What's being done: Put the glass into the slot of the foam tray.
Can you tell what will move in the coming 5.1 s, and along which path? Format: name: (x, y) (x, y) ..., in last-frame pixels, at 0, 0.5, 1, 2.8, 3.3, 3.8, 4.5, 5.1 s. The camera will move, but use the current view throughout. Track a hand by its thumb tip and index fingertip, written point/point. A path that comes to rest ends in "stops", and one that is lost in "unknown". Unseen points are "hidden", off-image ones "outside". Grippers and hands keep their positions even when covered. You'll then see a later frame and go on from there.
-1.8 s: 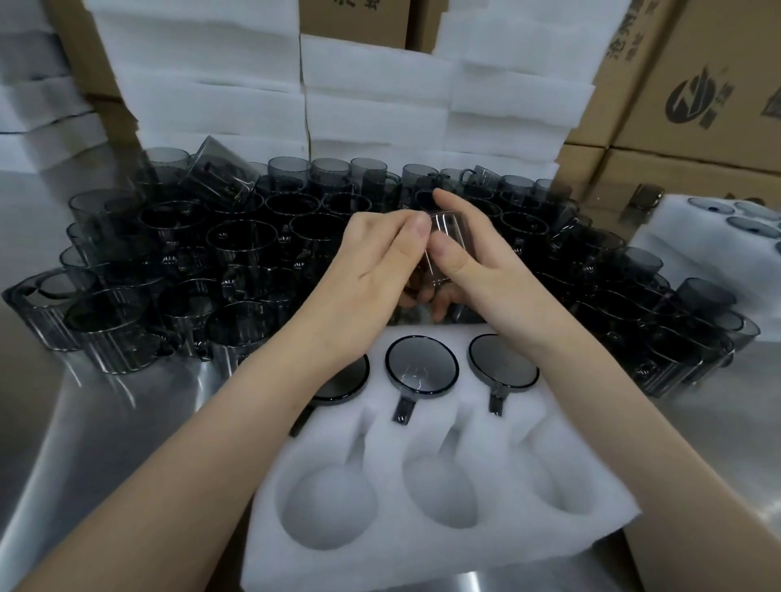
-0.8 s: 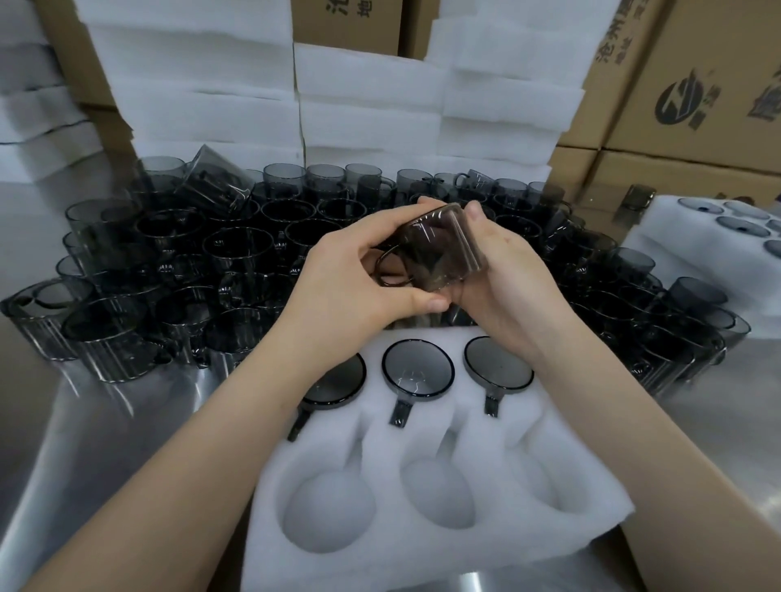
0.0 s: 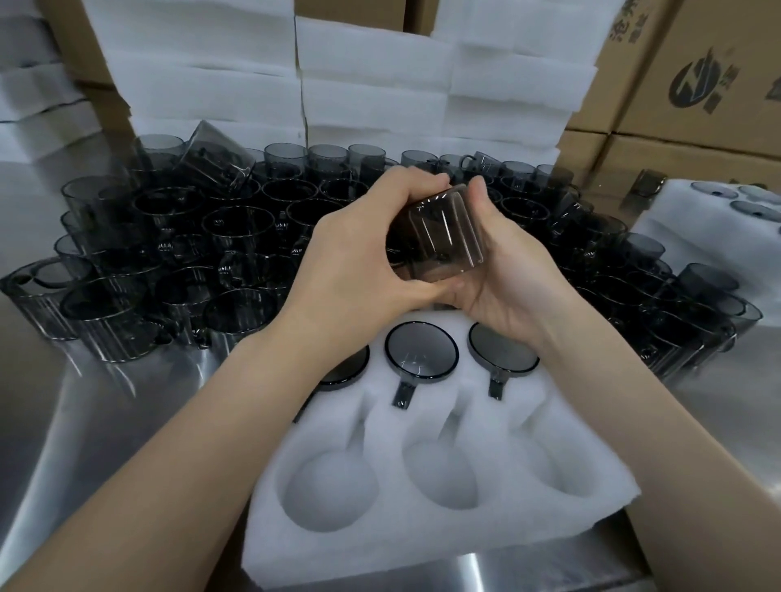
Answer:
smoky glass cup with handle: (442, 234) (446, 245) (438, 250) hidden hidden (330, 472) stops
smoky glass cup with handle: (526, 221) (526, 221) (526, 221) (526, 221) (526, 221) (524, 219) (522, 218) (411, 230)
left hand: (462, 282)/(448, 186) (485, 321)/(467, 190) (472, 289)/(451, 174) (358, 212)/(383, 225) (374, 222)/(400, 235) (407, 244)/(419, 266) (411, 261)/(427, 273) (444, 267)/(406, 175)
right hand: (463, 179)/(399, 187) (487, 193)/(397, 221) (462, 202)/(444, 207) unknown

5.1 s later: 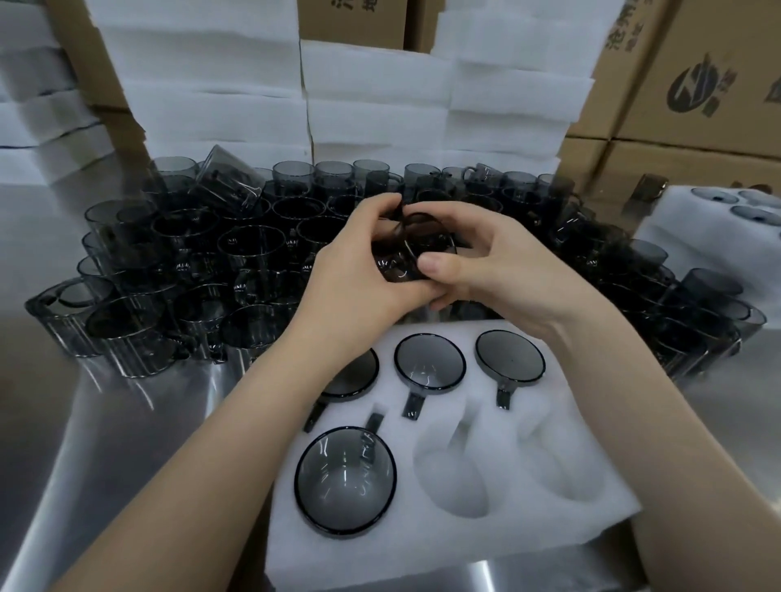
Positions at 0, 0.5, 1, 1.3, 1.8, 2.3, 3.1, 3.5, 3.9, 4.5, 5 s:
smoky glass cup with handle: (417, 249) (431, 258) (421, 248) (432, 263) (428, 253) (415, 246) (407, 252) (427, 271) (415, 240) (423, 246) (396, 226)
left hand: (449, 281)/(411, 193) (457, 302)/(439, 230) (449, 287)/(430, 228) (464, 305)/(444, 234) (457, 289)/(431, 229) (445, 284)/(422, 229) (445, 288)/(420, 210) (455, 314)/(454, 228) (441, 278)/(427, 213) (459, 291)/(420, 222) (448, 247)/(403, 184)
right hand: (418, 260)/(404, 215) (437, 215)/(436, 238) (417, 259)/(419, 223) (429, 217)/(447, 243) (440, 234)/(411, 227) (420, 259)/(414, 223) (427, 247)/(411, 230) (429, 222)/(450, 249) (441, 230)/(407, 217) (440, 213)/(428, 221) (440, 213)/(437, 254)

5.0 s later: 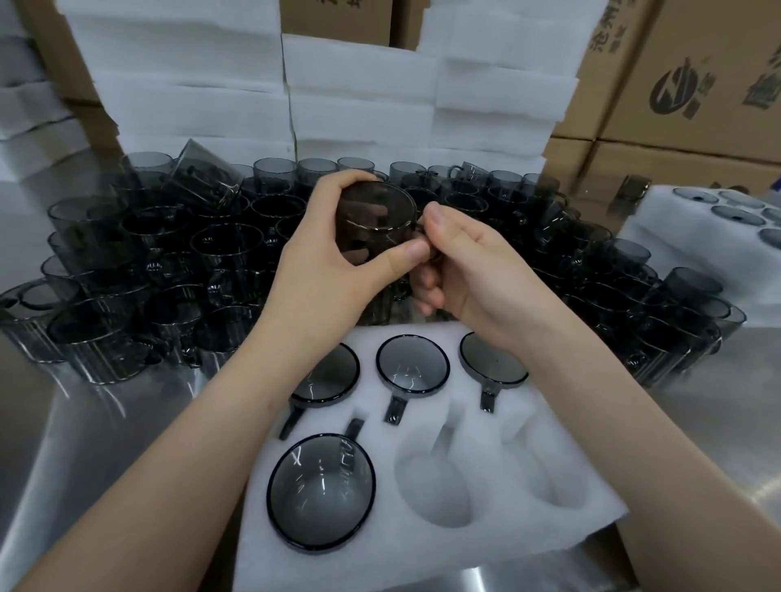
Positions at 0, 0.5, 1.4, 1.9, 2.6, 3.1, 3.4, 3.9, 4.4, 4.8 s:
smoky glass cup with handle: (376, 223) (369, 234) (373, 237) (375, 239) (393, 233) (388, 220) (419, 231) (424, 234) (408, 267) (426, 266)
left hand: (430, 245)/(383, 180) (397, 197)/(375, 227) (428, 268)/(370, 202) (427, 253)/(377, 207) (424, 263)/(408, 199) (403, 220)/(361, 206) (459, 272)/(409, 188) (426, 267)/(406, 189) (441, 302)/(412, 199) (435, 305)/(417, 177)
right hand: (422, 210)/(420, 252) (411, 225)/(403, 236) (412, 220)/(422, 247) (422, 224)/(413, 183) (421, 228)/(425, 217) (407, 226)/(410, 174) (393, 242)/(415, 174) (460, 182)/(424, 165) (409, 221)/(381, 237) (419, 208)/(395, 220)

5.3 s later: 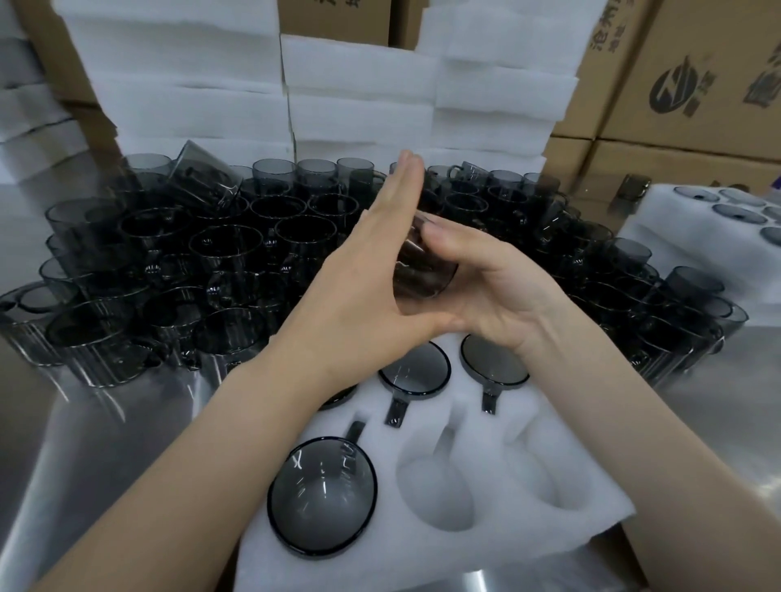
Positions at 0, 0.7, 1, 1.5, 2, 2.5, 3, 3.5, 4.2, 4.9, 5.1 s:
smoky glass cup with handle: (423, 256) (427, 283) (424, 233) (450, 356) (464, 446) (452, 460) (450, 463) (447, 486) (445, 474) stops
smoky glass cup with handle: (464, 210) (464, 210) (464, 210) (464, 210) (464, 210) (464, 210) (464, 210) (464, 210) (455, 217) (377, 212) (360, 232)
left hand: (461, 313)/(419, 152) (428, 321)/(448, 179) (428, 289)/(418, 192) (407, 240)/(408, 212) (411, 270)/(416, 281) (422, 294)/(425, 302) (419, 302)/(425, 308) (355, 214)/(378, 249) (360, 239)/(388, 252) (403, 260)/(352, 179) (422, 274)/(361, 193)
right hand: (412, 236)/(374, 213) (421, 228)/(404, 216) (448, 202)/(445, 206) (474, 396)/(429, 265) (462, 514)/(390, 431) (474, 556)/(379, 442) (408, 503)/(351, 433) (308, 389)/(309, 309) (425, 203)/(426, 197) (370, 172)/(390, 208) (366, 228)/(355, 226)

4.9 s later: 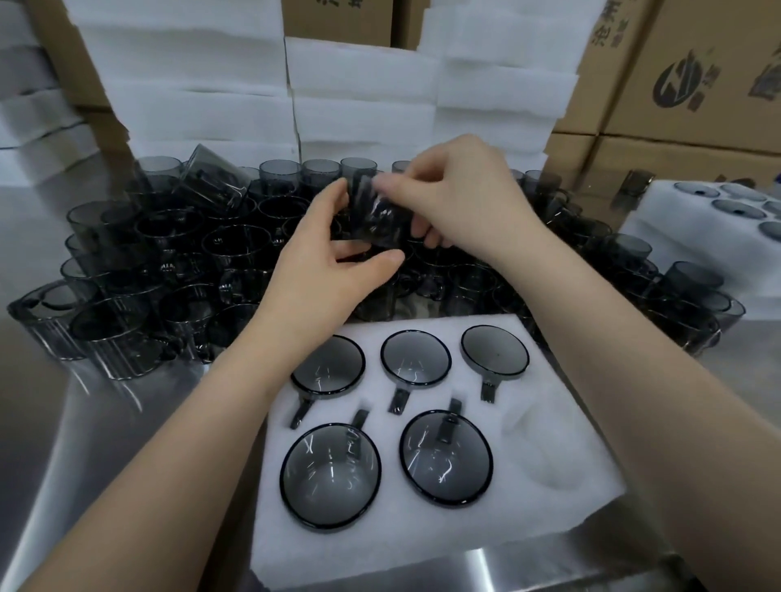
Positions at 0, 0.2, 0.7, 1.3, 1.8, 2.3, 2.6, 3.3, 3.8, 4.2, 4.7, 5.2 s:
smoky glass cup with handle: (379, 212) (362, 231) (401, 209) (404, 228) (402, 233) (407, 205) (389, 220) (411, 221) (417, 227) (398, 206) (392, 216) (409, 223)
left hand: (404, 258)/(355, 180) (423, 271)/(365, 193) (443, 250)/(416, 184) (425, 274)/(411, 200) (433, 270)/(424, 201) (428, 238)/(383, 183) (420, 260)/(400, 193) (424, 267)/(409, 199) (437, 268)/(419, 207) (415, 243)/(384, 148) (381, 181)/(396, 208) (432, 260)/(404, 187)
right hand: (373, 174)/(392, 208) (369, 227)/(359, 226) (411, 226)/(411, 213) (427, 195)/(420, 216) (393, 225)/(422, 225) (447, 183)/(406, 194) (412, 221)/(410, 185) (433, 214)/(416, 195) (444, 185)/(438, 205) (438, 185)/(444, 233) (434, 193)/(417, 201) (459, 157)/(466, 232)

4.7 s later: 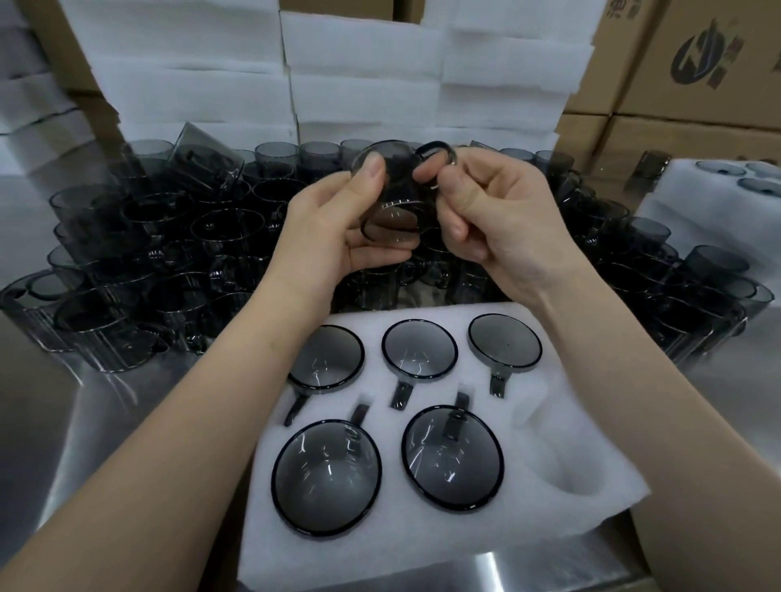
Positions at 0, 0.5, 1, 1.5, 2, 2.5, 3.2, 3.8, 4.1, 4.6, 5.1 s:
smoky glass cup with handle: (393, 195) (412, 204) (387, 189) (413, 196) (418, 183) (431, 200) (422, 214) (434, 228) (434, 228) (392, 207) (407, 199)
left hand: (380, 156)/(398, 188) (437, 243)/(406, 164) (435, 218)/(368, 135) (452, 230)/(422, 143) (436, 233)/(407, 153) (442, 245)/(430, 158) (432, 245)/(402, 126) (419, 266)/(446, 140) (440, 272)/(436, 138) (430, 231)/(399, 161) (433, 210)/(395, 156)
right hand: (439, 169)/(420, 178) (467, 129)/(473, 212) (405, 175)/(374, 188) (421, 164)/(397, 153) (446, 137)/(377, 163) (450, 152)/(407, 168) (417, 194)/(384, 179) (446, 175)/(413, 165) (438, 167)/(422, 161) (438, 171)/(432, 177) (456, 160)/(455, 174)

